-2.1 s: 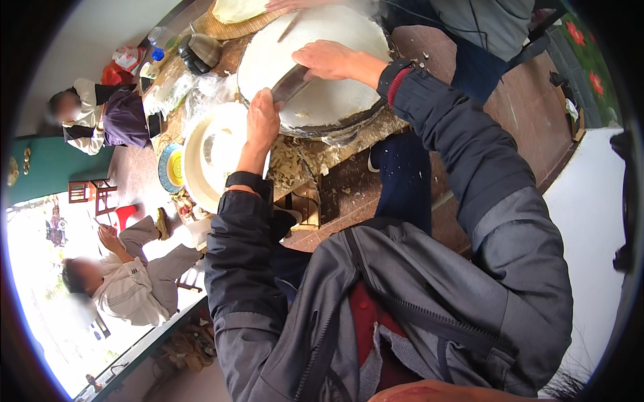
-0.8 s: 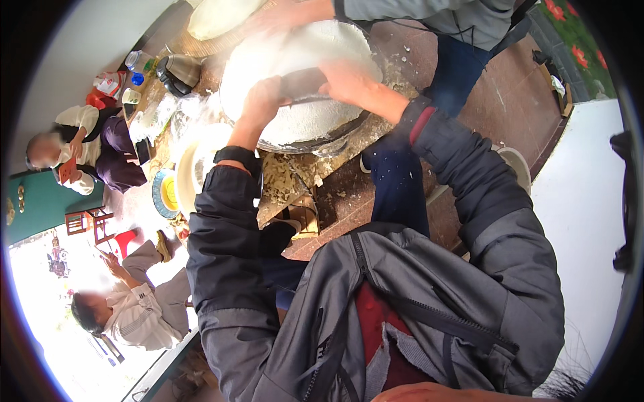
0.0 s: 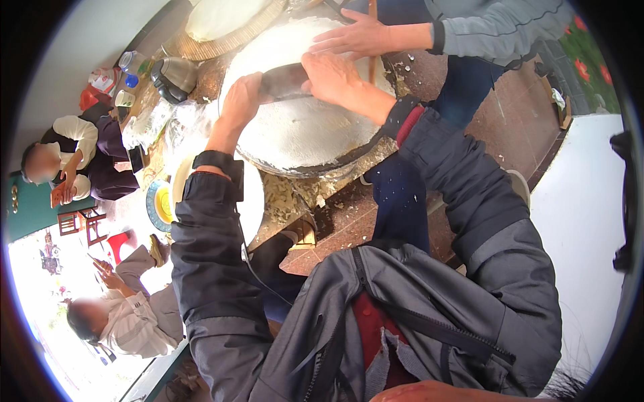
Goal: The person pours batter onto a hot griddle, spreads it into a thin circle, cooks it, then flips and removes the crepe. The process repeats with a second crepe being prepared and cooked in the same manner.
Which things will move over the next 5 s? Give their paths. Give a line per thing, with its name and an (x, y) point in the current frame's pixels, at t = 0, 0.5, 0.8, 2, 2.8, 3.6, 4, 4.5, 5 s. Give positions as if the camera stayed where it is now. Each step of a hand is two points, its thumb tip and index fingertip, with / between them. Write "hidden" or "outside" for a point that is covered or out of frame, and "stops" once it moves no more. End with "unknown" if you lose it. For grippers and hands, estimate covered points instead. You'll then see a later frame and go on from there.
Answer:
dark half-moon batter scraper: (283, 81) (288, 25) (281, 38) (295, 109) (267, 80) (320, 107) (297, 62) (288, 31) (344, 121)
left hand: (267, 93)/(258, 84) (271, 35)/(264, 33) (265, 48)/(256, 48) (284, 127)/(270, 130) (253, 98)/(244, 98) (304, 120)/(292, 113) (286, 79)/(271, 75) (278, 48)/(270, 46) (328, 132)/(319, 131)
right hand: (308, 83)/(317, 71) (308, 24)/(314, 11) (300, 36)/(305, 23) (313, 107)/(314, 88) (283, 72)/(285, 60) (340, 110)/(346, 93) (316, 67)/(318, 49) (310, 36)/(316, 27) (366, 122)/(370, 112)

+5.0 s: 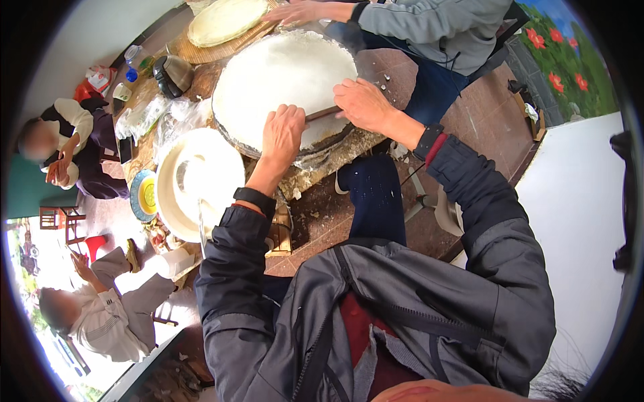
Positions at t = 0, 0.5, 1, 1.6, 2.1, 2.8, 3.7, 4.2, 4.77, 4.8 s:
dark half-moon batter scraper: (321, 115) (262, 112) (232, 82) (278, 140) (256, 54) (304, 86) (295, 112) (283, 103) (281, 106) (280, 108)
left hand: (306, 125)/(299, 123) (252, 126)/(239, 126) (226, 93)/(216, 92) (263, 150)/(256, 147) (247, 64)/(240, 61) (288, 97)/(283, 96) (274, 118)/(273, 120) (265, 115)/(266, 115) (267, 121)/(263, 124) (265, 116)/(261, 117)
right hand: (340, 116)/(343, 107) (276, 116)/(281, 99) (246, 83)/(253, 71) (297, 131)/(297, 125) (270, 49)/(271, 41) (322, 81)/(325, 77) (315, 115)/(320, 111) (304, 91)/(305, 94) (308, 105)/(310, 106) (306, 100)/(307, 102)

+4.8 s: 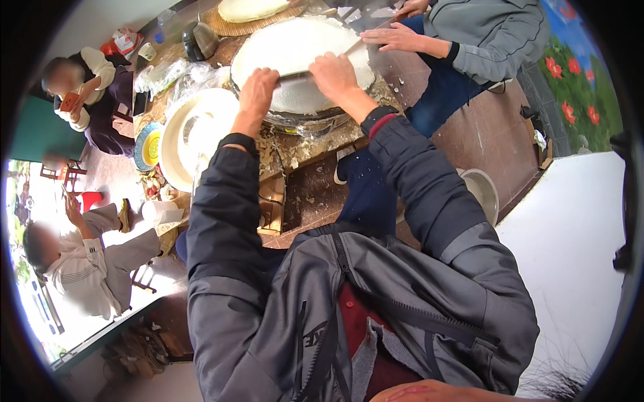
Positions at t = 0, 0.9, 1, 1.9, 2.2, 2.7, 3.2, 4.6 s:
dark half-moon batter scraper: (293, 77) (299, 136) (295, 131) (285, 115) (306, 119) (346, 121) (345, 123) (454, 168)
thin round white crepe: (301, 61) (301, 61) (301, 61) (301, 61) (301, 61) (301, 61) (309, 63) (316, 30)
left hand: (278, 82)/(274, 82) (265, 199)/(254, 188) (259, 209)/(250, 199) (261, 211)/(259, 203) (255, 177)/(255, 171) (271, 110)/(277, 99) (269, 101)/(271, 99) (277, 18)/outside
right hand: (317, 73)/(318, 75) (327, 141)/(317, 132) (319, 135)/(315, 132) (315, 122)/(308, 116) (333, 124)/(326, 117) (367, 122)/(359, 114) (370, 128)/(361, 119) (456, 174)/(455, 176)

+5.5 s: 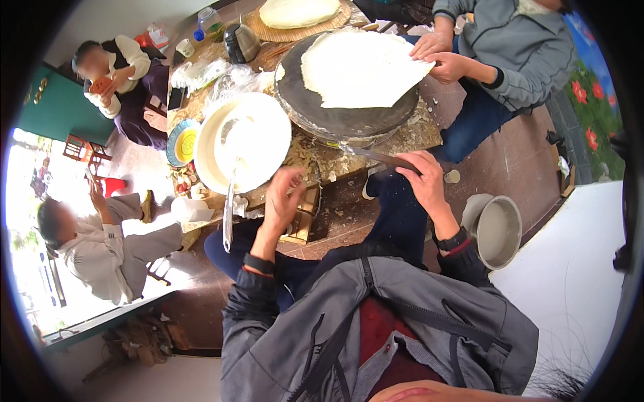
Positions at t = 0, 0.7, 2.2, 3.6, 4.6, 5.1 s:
dark half-moon batter scraper: (382, 158) (282, 90) (389, 84) (350, 184) (343, 193) (329, 179)
long-handled metal ladle: (232, 181) (232, 181) (232, 181) (226, 185) (185, 167) (166, 155)
left hand: (303, 186)/(302, 172) (310, 224)/(306, 213) (303, 219)/(301, 209) (229, 207)/(226, 217) (165, 171)/(187, 174) (141, 171)/(163, 170)
right hand: (399, 168)/(401, 155) (299, 88)/(293, 83) (403, 94)/(407, 86) (362, 195)/(367, 181) (350, 189)/(355, 162) (336, 178)/(338, 148)

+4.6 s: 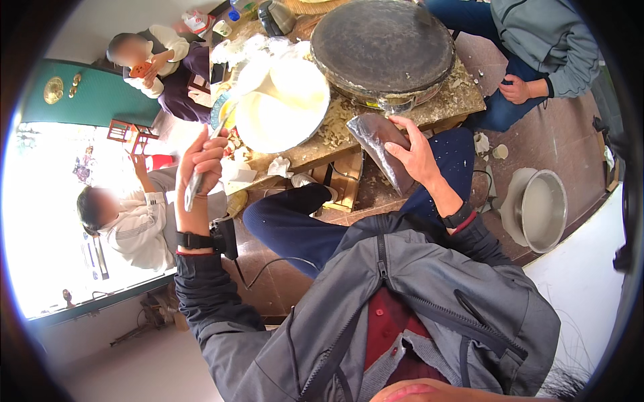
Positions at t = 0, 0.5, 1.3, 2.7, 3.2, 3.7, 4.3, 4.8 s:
dark half-moon batter scraper: (381, 149) (366, 134) (255, 124) (187, 74) (244, 67) (269, 79) (292, 95) (290, 84)
long-handled metal ladle: (222, 123) (203, 111) (213, 119) (226, 143) (218, 144) (216, 148) (213, 141) (222, 142)
left hand: (203, 127)/(224, 129) (179, 127)/(199, 124) (199, 131)/(214, 127) (220, 152)/(231, 155) (213, 155)/(224, 155) (210, 157)/(224, 155) (203, 157)/(216, 155) (206, 166)/(221, 166)
right hand: (388, 144)/(393, 118) (373, 133)/(374, 103) (261, 119)/(256, 122) (203, 55)/(204, 55) (260, 67)/(249, 58) (285, 83)/(269, 75) (304, 103)/(302, 91) (287, 75)/(285, 74)

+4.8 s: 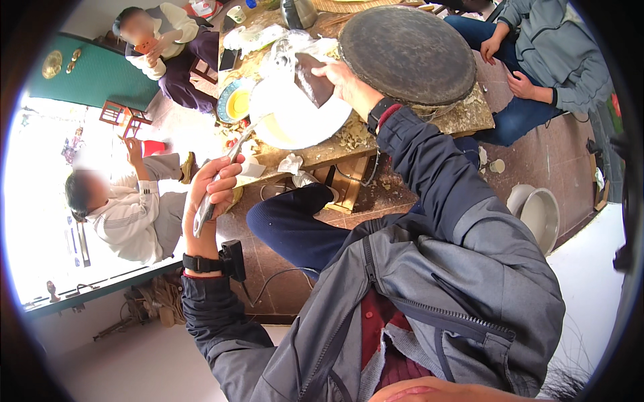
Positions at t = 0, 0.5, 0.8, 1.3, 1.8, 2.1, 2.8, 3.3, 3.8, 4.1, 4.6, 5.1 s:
dark half-moon batter scraper: (313, 79) (302, 86) (317, 102) (330, 107) (312, 95) (314, 96) (450, 77) (463, 84) (465, 84) (465, 75) (465, 65) (463, 64)
long-handled metal ladle: (247, 133) (252, 128) (252, 131) (243, 128) (248, 130) (252, 129) (410, 55) (439, 54) (443, 47) (444, 42) (437, 33) (427, 25)
left hand: (223, 158)/(241, 158) (233, 147)/(252, 148) (234, 146)/(246, 149) (227, 147)/(240, 150) (227, 154)/(243, 156) (231, 150)/(248, 151) (386, 60)/(395, 70) (425, 58)/(426, 66) (430, 55)/(428, 61) (432, 54)/(429, 57) (427, 47)/(420, 48) (418, 39)/(410, 39)
right hand: (312, 70)/(309, 69) (312, 99)/(291, 91) (323, 117)/(307, 108) (334, 109)/(332, 93) (313, 92)/(315, 83) (320, 94)/(322, 86) (459, 75)/(463, 80) (470, 86)/(474, 94) (470, 85)/(473, 94) (470, 74)/(474, 83) (469, 62)/(475, 71) (467, 59)/(471, 68)

